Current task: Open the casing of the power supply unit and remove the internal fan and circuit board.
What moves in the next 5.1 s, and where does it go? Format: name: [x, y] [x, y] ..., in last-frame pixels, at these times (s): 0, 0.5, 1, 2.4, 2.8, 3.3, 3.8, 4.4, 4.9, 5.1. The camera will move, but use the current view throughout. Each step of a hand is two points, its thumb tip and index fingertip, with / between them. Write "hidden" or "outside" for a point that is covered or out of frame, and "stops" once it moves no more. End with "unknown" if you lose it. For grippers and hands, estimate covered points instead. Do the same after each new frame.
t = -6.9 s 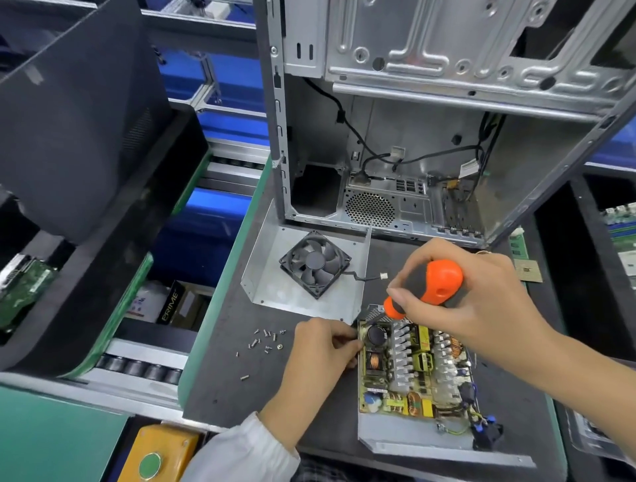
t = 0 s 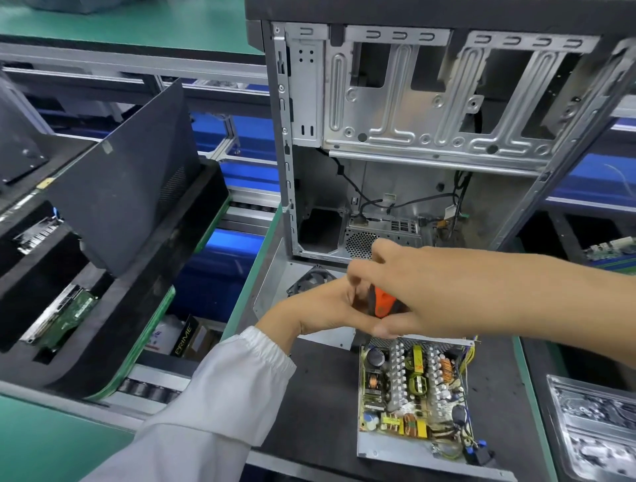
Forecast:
orange and black screwdriver: [384, 301] [361, 293] [365, 300] [325, 300] [337, 299] [371, 305] [474, 306] [605, 343] [591, 352] [592, 356]
power supply circuit board with wires: [413, 388] [413, 388] [413, 388] [413, 388] [413, 388] [413, 388] [413, 388] [424, 395] [429, 407] [429, 410]
power supply metal base tray: [417, 417] [417, 417] [417, 417] [417, 417] [417, 417] [417, 417] [417, 417] [428, 420] [432, 436] [431, 437]
left hand: [392, 330]/[402, 307] [393, 324]/[405, 302] [387, 332]/[399, 317] [289, 355]/[297, 348] [288, 355]/[300, 352] [290, 358]/[297, 344] [328, 253]/[382, 285] [498, 346]/[477, 331] [518, 380]/[515, 356] [507, 383]/[521, 354]
right hand: [370, 307]/[356, 275] [365, 299]/[355, 277] [363, 301]/[358, 281] [316, 280]/[338, 271] [329, 279]/[351, 272] [363, 291]/[384, 282] [468, 280]/[495, 277] [589, 313]/[634, 318] [575, 326]/[625, 334] [572, 331]/[632, 341]

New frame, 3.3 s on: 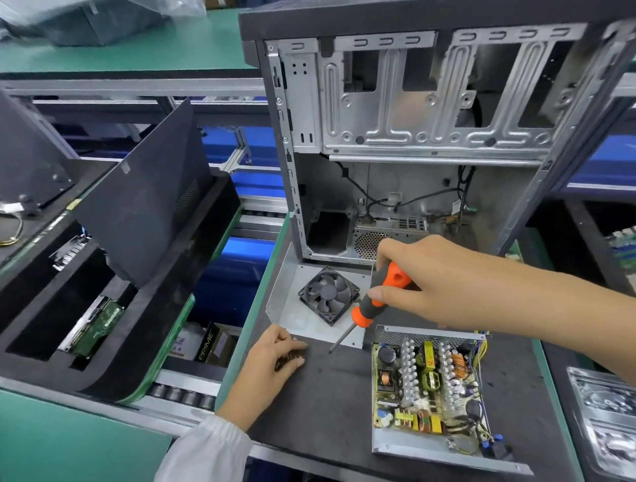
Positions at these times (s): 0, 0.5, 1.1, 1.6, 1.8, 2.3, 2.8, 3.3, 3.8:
orange and black screwdriver: [374, 302] [470, 298] [614, 330] [603, 340] [605, 344] [612, 350] [609, 346] [575, 321] [575, 322]
power supply circuit board with wires: [427, 386] [427, 386] [437, 391] [443, 403] [443, 405] [456, 390] [462, 395] [452, 395] [450, 397]
power supply metal base tray: [431, 412] [431, 412] [442, 415] [445, 431] [445, 432] [462, 414] [462, 415] [451, 417] [447, 418]
left hand: [303, 358]/[309, 345] [332, 254]/[387, 283] [511, 340]/[488, 324] [532, 372]/[529, 349] [521, 376]/[534, 347] [504, 335]/[525, 322] [508, 331]/[495, 324] [474, 334]/[460, 332] [471, 332]/[458, 333]
right hand: [365, 289]/[386, 280] [461, 273]/[491, 269] [595, 300]/outside [584, 315]/outside [583, 320]/outside [585, 321]/outside [588, 320]/outside [563, 298]/[605, 299] [564, 298]/[597, 298]

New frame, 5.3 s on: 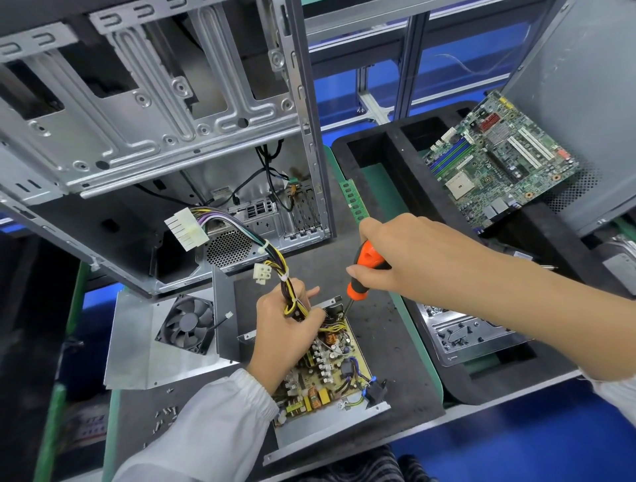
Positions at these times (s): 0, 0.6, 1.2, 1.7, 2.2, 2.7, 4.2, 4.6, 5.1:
orange and black screwdriver: [361, 281] [357, 281] [355, 280] [339, 289] [332, 286] hidden [326, 286] [327, 297] [318, 290]
left hand: [314, 307]/[301, 315] [314, 307]/[300, 316] [313, 307]/[300, 315] [313, 309]/[320, 306] [322, 292]/[315, 274] [342, 305]/[336, 287] [342, 306]/[337, 292] [339, 310]/[332, 300] [342, 310]/[337, 289]
right hand: [343, 264]/[378, 252] [340, 265]/[375, 249] [336, 264]/[370, 246] [297, 275]/[332, 243] [335, 274]/[306, 266] [302, 272]/[311, 250] [300, 295]/[307, 262] [324, 311]/[293, 287] [307, 305]/[288, 270]

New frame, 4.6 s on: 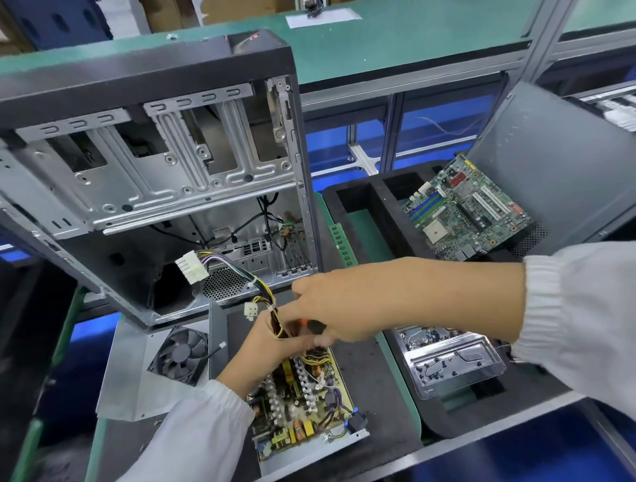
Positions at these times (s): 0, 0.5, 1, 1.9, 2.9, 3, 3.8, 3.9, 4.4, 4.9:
orange and black screwdriver: [313, 326] [306, 319] [308, 314] hidden [312, 313] [309, 312] [331, 298] [333, 289] [268, 260] [201, 306]
small silver screw: hidden hidden hidden hidden hidden hidden hidden hidden [256, 351] [163, 447]
left hand: [324, 340]/[318, 331] [326, 339]/[322, 320] [328, 338]/[327, 325] [329, 338]/[325, 329] [327, 336]/[325, 322] [329, 338]/[325, 322] [319, 323]/[316, 301] [309, 315]/[305, 296] [229, 340]/[251, 348] [144, 444]/[152, 438]
right hand: [310, 338]/[284, 317] [296, 333]/[281, 301] [288, 331]/[289, 297] [303, 313]/[303, 295] [300, 333]/[292, 286] [303, 317]/[302, 281] [309, 286]/[329, 268] [311, 271]/[335, 258] [247, 221]/[287, 234] [182, 278]/[218, 274]

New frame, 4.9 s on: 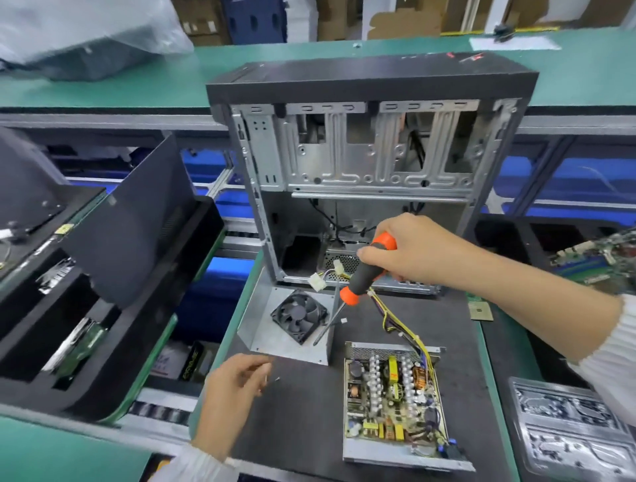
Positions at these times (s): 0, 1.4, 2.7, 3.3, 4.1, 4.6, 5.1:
orange and black screwdriver: [362, 278] [518, 337] [446, 346] [453, 349] [540, 432] [530, 434] [467, 368]
power supply circuit board with wires: [394, 397] [398, 404] [393, 400] [418, 415] [429, 401] [434, 403] [440, 410]
power supply metal base tray: [397, 419] [400, 425] [388, 433] [397, 438] [405, 418] [415, 415] [404, 409]
left hand: [265, 369]/[273, 367] [393, 377]/[364, 385] [373, 377]/[363, 387] [390, 387]/[378, 394] [403, 383]/[397, 397] [458, 465]/[402, 431] [408, 477]/[384, 467]
right hand: [358, 250]/[382, 257] [485, 307]/[493, 308] [437, 360]/[435, 359] [443, 363]/[445, 365] [479, 402]/[457, 386] [473, 407]/[483, 404] [453, 376]/[479, 386]

